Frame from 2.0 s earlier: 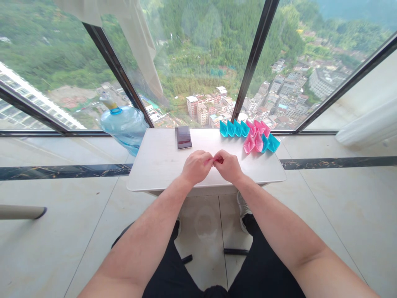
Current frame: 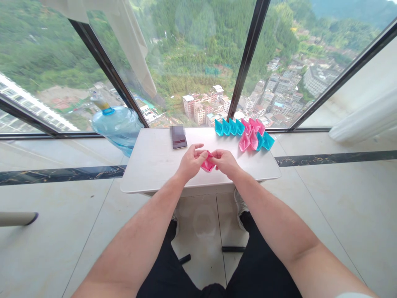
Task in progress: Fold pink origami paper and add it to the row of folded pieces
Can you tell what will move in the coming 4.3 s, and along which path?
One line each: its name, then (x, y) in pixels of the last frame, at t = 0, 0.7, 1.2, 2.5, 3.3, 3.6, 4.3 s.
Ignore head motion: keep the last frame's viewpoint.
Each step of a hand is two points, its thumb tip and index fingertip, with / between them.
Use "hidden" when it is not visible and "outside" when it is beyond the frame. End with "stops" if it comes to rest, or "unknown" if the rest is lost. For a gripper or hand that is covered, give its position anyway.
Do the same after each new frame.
left hand: (208, 154)/(205, 148) (205, 160)/(208, 159) (206, 159)/(208, 160) (207, 163)/(205, 162) (205, 166)/(205, 165) (205, 165)/(206, 165) (205, 162)/(207, 158)
right hand: (206, 158)/(209, 160) (207, 155)/(210, 162) (211, 158)/(212, 165) (210, 166)/(209, 160) (211, 163)/(213, 164) (212, 162)/(212, 162) (207, 162)/(206, 165)

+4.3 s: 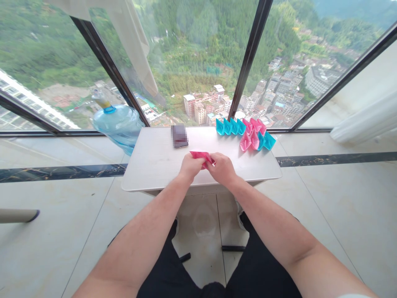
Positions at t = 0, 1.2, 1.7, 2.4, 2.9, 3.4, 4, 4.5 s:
pink origami paper: (203, 158) (207, 150) (207, 150) (207, 153) (209, 157) (208, 158) stops
left hand: (206, 161)/(208, 158) (200, 151)/(204, 145) (202, 149)/(198, 148) (202, 155)/(202, 152) (204, 158)/(207, 158) (204, 158)/(205, 159) (203, 156)/(204, 159) (202, 158)/(202, 159)
right hand: (208, 162)/(207, 164) (218, 151)/(213, 145) (215, 150)/(214, 152) (213, 154)/(210, 153) (210, 157)/(207, 159) (211, 157)/(208, 159) (208, 157)/(209, 160) (214, 157)/(212, 160)

